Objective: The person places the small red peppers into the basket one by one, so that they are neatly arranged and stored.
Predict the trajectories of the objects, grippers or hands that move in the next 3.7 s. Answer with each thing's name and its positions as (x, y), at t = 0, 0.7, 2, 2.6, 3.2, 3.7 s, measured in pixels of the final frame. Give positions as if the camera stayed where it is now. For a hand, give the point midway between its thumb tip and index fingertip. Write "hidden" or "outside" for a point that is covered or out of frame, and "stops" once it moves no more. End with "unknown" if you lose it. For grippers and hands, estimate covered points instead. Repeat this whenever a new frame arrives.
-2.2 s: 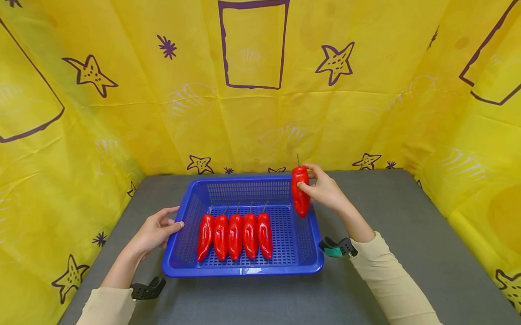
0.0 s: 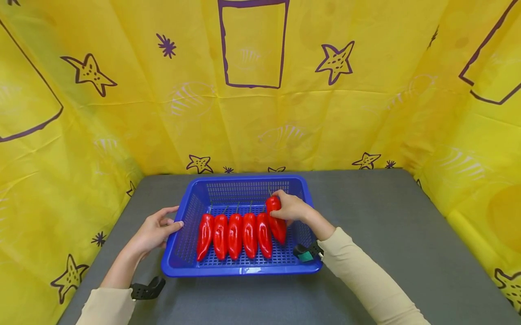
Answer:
small red pepper: (276, 219) (277, 225) (279, 232) stops
right hand: (268, 207) (269, 213) (271, 220) (272, 220) (272, 214) unknown

